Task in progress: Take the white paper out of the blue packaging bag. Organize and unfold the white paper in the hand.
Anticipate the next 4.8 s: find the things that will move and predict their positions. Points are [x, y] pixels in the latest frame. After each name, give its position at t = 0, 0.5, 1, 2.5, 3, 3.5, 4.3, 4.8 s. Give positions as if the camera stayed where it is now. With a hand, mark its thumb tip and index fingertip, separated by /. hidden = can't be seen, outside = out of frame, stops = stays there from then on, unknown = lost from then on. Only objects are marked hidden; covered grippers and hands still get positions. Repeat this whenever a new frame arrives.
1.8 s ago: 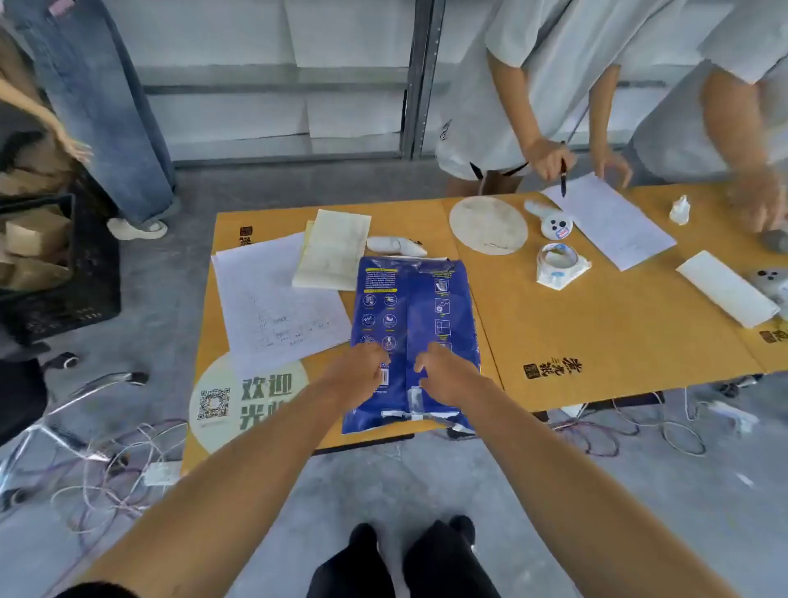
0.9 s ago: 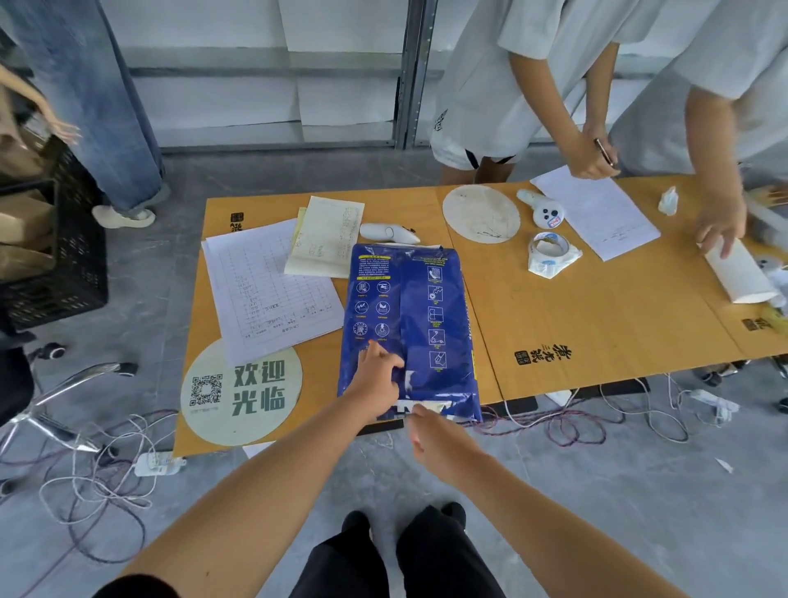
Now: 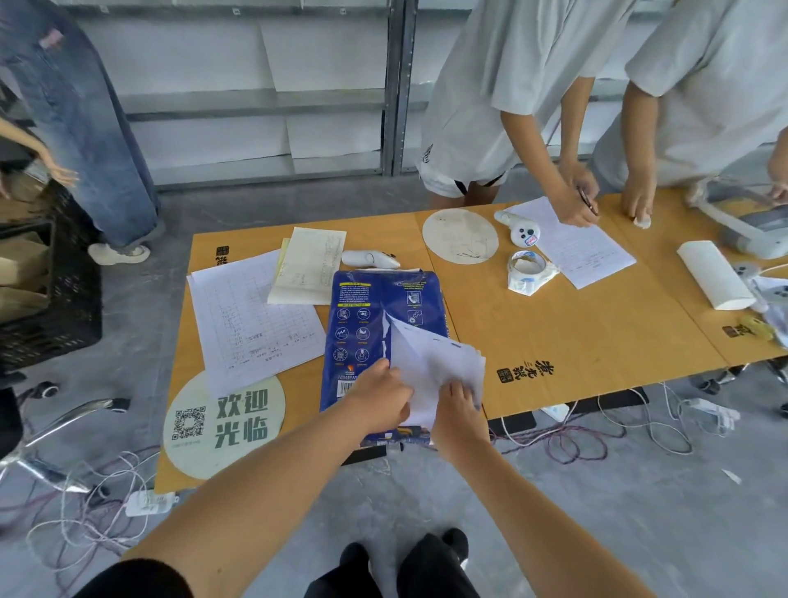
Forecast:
blue paper packaging bag: [392, 354] [390, 348] [390, 350] [389, 346] [387, 335] stops
stack of white paper: hidden [390, 383] [390, 383] [390, 381] [390, 385] [391, 396] [392, 424] [391, 442]
left hand: [407, 398]/[396, 397] [330, 399]/[332, 391] [324, 412]/[331, 421] [338, 409]/[329, 417] [335, 425]/[327, 425] [341, 426]/[343, 428] [337, 410]/[338, 413] [328, 440]/[332, 416]
right hand: [440, 421]/[447, 382] [455, 409]/[453, 403] [456, 408]/[454, 410] [454, 396]/[455, 394] [448, 415]/[457, 412] [445, 421]/[449, 420] [439, 417]/[437, 419] [454, 441]/[441, 442]

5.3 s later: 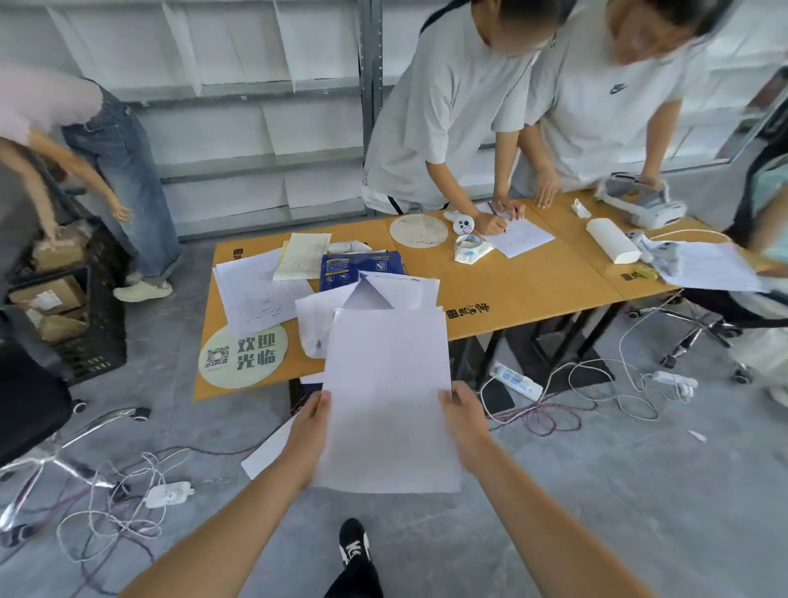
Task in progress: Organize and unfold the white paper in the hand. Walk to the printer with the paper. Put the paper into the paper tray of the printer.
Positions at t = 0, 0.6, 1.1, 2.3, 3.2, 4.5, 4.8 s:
stack of white paper: [387, 398] [638, 530] hidden hidden hidden hidden hidden
left hand: [328, 391]/[335, 388] [543, 440]/[543, 432] outside unknown
right hand: [446, 396]/[444, 404] [709, 576]/outside unknown

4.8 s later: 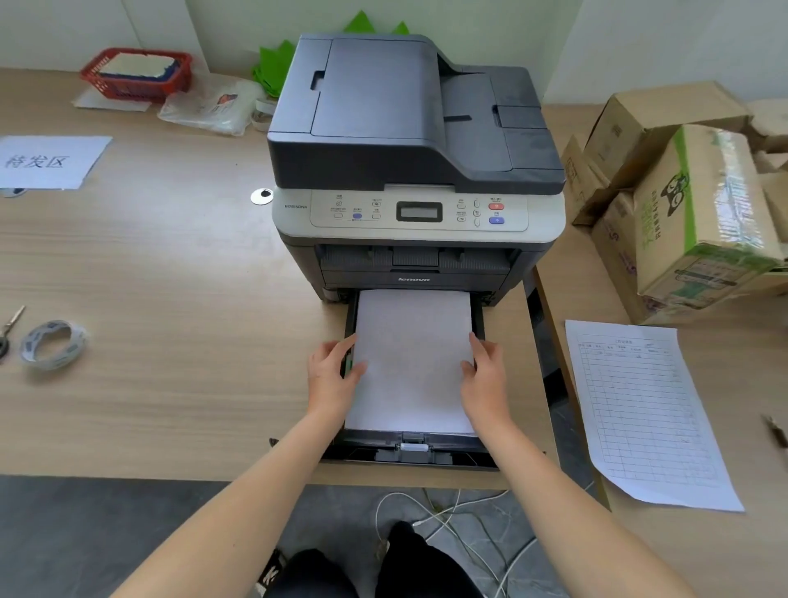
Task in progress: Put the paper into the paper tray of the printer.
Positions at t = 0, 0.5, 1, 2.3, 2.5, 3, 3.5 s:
black printer paper tray: [412, 383] [412, 383] [412, 383] [415, 384] [415, 362] [415, 336] [415, 305]
left hand: [366, 360]/[357, 333] [372, 426]/[366, 350] [333, 391]/[337, 379] [359, 468]/[362, 378] [360, 427]/[343, 382] [371, 381]/[359, 374] [371, 329]/[361, 313]
right hand: [467, 363]/[473, 334] [443, 420]/[468, 353] [495, 394]/[486, 383] [486, 471]/[473, 379] [482, 420]/[491, 370] [488, 375]/[484, 370] [470, 332]/[478, 312]

